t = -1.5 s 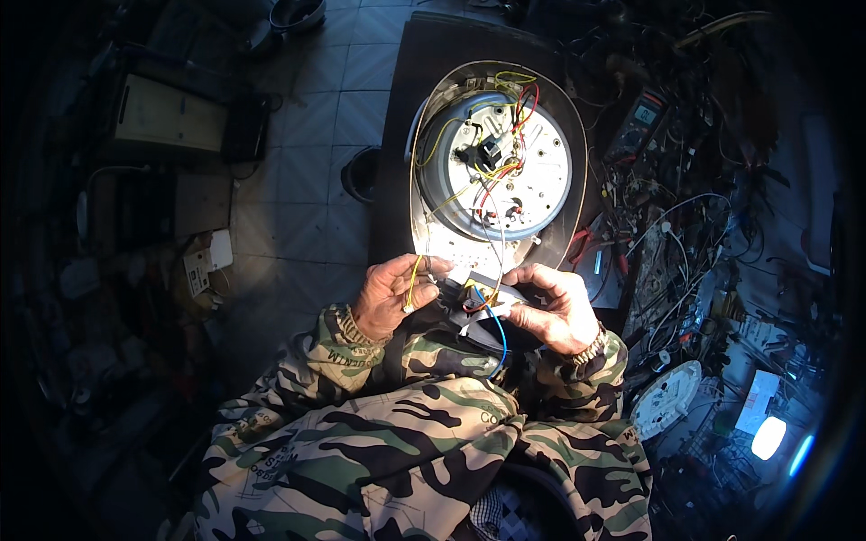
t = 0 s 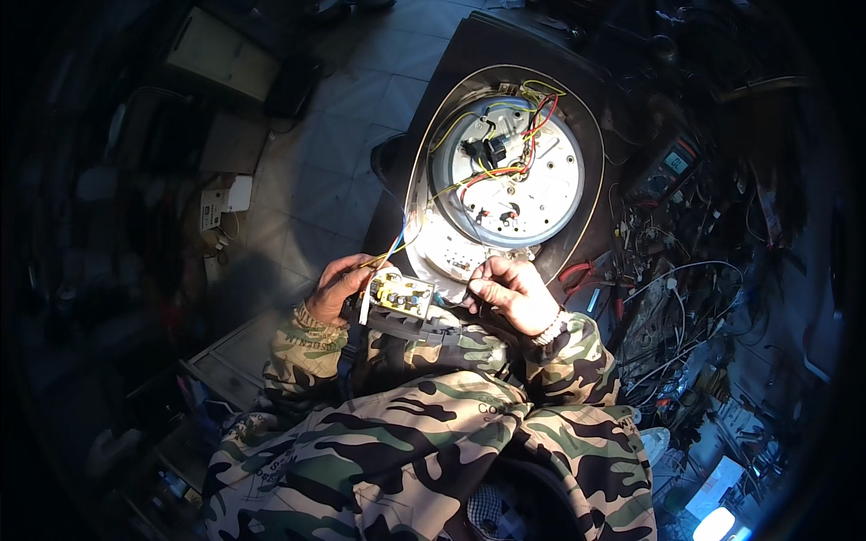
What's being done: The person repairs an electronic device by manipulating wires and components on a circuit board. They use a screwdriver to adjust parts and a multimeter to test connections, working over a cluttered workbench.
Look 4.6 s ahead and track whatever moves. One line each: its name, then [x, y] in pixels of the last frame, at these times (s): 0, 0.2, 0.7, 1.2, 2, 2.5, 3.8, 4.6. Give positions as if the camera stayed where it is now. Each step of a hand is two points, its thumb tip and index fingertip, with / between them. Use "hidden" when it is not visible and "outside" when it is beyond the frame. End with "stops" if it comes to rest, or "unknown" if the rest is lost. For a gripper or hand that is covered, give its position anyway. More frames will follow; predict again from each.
circuit board in dark plastic holder: [403, 300] [427, 306] [459, 299] [460, 300] [462, 304] [465, 299] [458, 304] [455, 311]
left hand: [362, 270]/[384, 259] [387, 277]/[409, 263] [424, 279]/[435, 272] [426, 278]/[437, 273] [418, 262]/[440, 267] [427, 266]/[446, 266] [440, 273]/[447, 283] [448, 282]/[452, 282]
right hand: [478, 284]/[478, 290] [535, 266]/[522, 269] [549, 274]/[533, 260] [538, 301]/[532, 288] [534, 289]/[520, 279] [528, 281]/[514, 270] [496, 289]/[486, 281] [481, 323]/[485, 312]

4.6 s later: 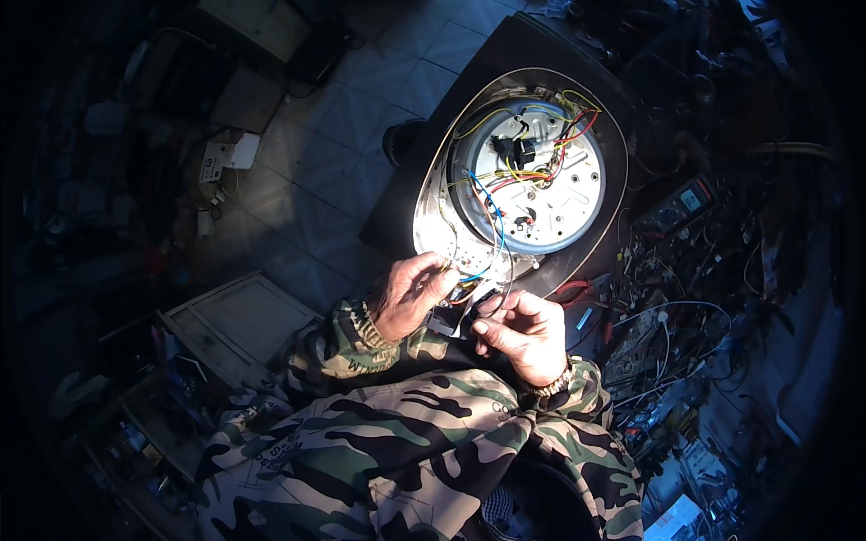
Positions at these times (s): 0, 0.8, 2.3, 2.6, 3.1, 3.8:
left hand: [453, 275]/[455, 276] [452, 271]/[458, 273] [459, 285]/[463, 280] [453, 283]/[456, 278] [430, 276]/[435, 277] [428, 266]/[435, 268]
right hand: [480, 323]/[485, 311] [476, 317]/[485, 305] [493, 317]/[503, 323] [488, 318]/[504, 328] [576, 317]/[578, 318] [569, 316]/[579, 319]

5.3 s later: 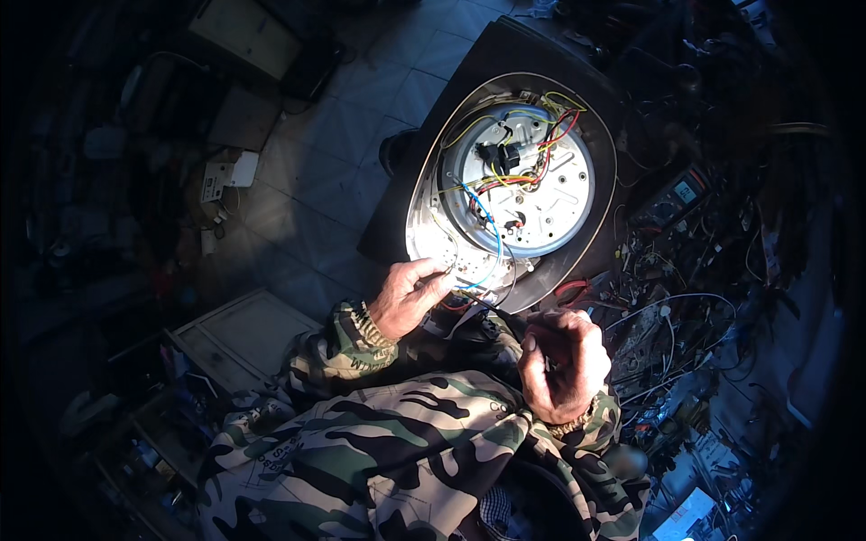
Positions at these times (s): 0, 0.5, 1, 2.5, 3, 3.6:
right hand: [526, 341]/[549, 315] [529, 338]/[552, 314] [513, 353]/[524, 332] [521, 336]/[546, 306] [535, 345]/[547, 310] [538, 343]/[550, 318]

